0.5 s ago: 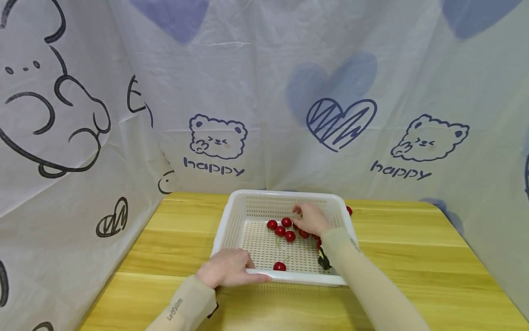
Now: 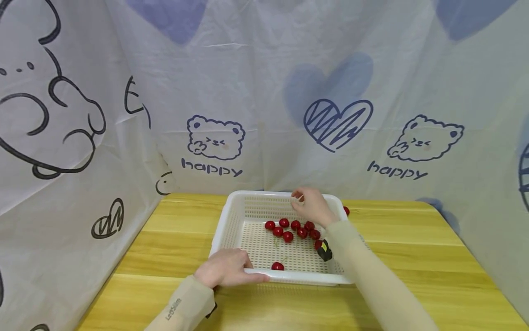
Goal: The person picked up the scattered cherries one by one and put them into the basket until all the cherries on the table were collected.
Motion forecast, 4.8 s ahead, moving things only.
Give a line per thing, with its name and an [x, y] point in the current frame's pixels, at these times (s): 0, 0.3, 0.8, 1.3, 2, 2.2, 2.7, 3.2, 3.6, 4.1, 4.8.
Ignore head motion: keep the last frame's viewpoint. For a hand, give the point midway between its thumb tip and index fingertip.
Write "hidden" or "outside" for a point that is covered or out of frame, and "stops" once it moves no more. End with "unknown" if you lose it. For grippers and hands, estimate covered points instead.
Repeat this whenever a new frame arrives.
red cherry: hidden hidden hidden [355, 251] [355, 251] [355, 251] [359, 249] [361, 252] [362, 250] [362, 250] [366, 247]
right hand: [288, 198] [299, 189] [333, 192] [354, 214] [350, 245] [350, 250] [356, 251] [353, 248] [348, 244] [351, 249] [354, 247]

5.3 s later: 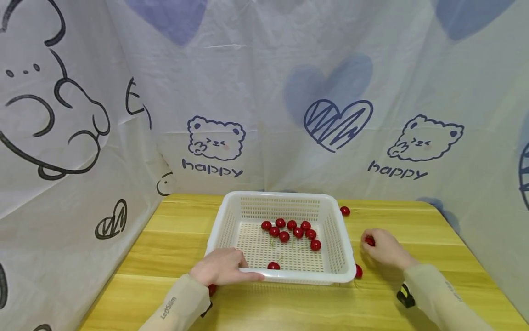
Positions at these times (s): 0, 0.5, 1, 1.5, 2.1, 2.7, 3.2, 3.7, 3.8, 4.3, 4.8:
red cherry: [370, 241] [371, 230] [369, 220] [362, 208] [326, 197] [290, 201] [270, 217] [264, 224] [264, 225] [262, 235] [264, 234]
right hand: [355, 240] [351, 228] [350, 218] [342, 206] [308, 195] [277, 202] [262, 219] [259, 227] [260, 228] [260, 231] [261, 222]

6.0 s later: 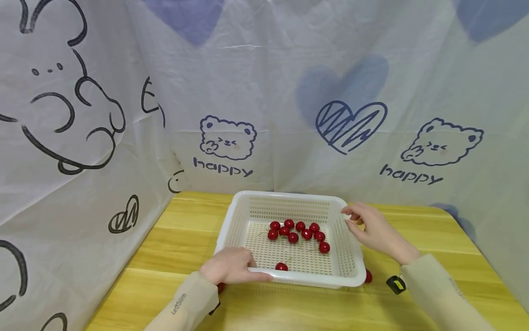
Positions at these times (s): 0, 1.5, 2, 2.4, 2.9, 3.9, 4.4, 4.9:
red cherry: [368, 277] [368, 277] [369, 278] [373, 280] [378, 280] [383, 271] [383, 257] [379, 234]
right hand: [338, 216] [352, 270] [349, 274] [355, 274] [365, 278] [369, 271] [368, 256] [364, 233]

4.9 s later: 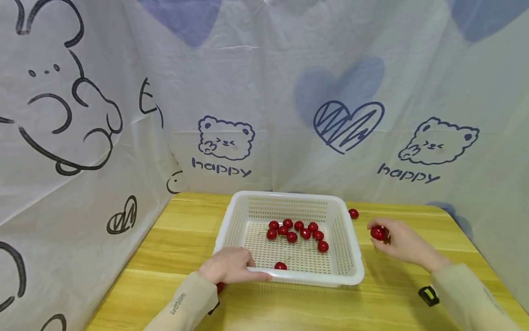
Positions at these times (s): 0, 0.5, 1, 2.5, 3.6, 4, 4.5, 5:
red cherry: [377, 233] [354, 216] [321, 209] [284, 214] [263, 223] [263, 225] [247, 231] [247, 231]
right hand: [362, 232] [340, 216] [310, 209] [276, 216] [260, 224] [260, 226] [261, 224] [262, 217]

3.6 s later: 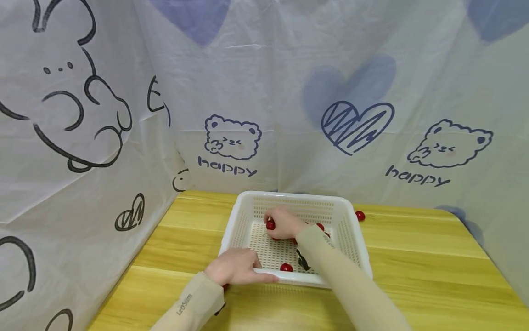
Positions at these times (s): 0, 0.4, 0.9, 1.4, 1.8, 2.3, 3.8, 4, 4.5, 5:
red cherry: [270, 224] [270, 227] [254, 233] stops
right hand: [265, 224] [265, 226] [266, 225] [268, 218] [283, 206] [324, 198] [353, 218] [353, 220] [354, 221] [346, 222]

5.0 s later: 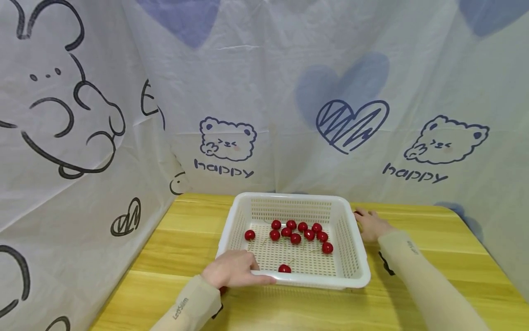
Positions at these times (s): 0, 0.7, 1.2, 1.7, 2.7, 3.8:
red cherry: [359, 214] [368, 221] [370, 232] [368, 234] [369, 234] [369, 210]
right hand: [344, 221] [358, 228] [360, 230] [357, 235] [357, 234] [354, 210]

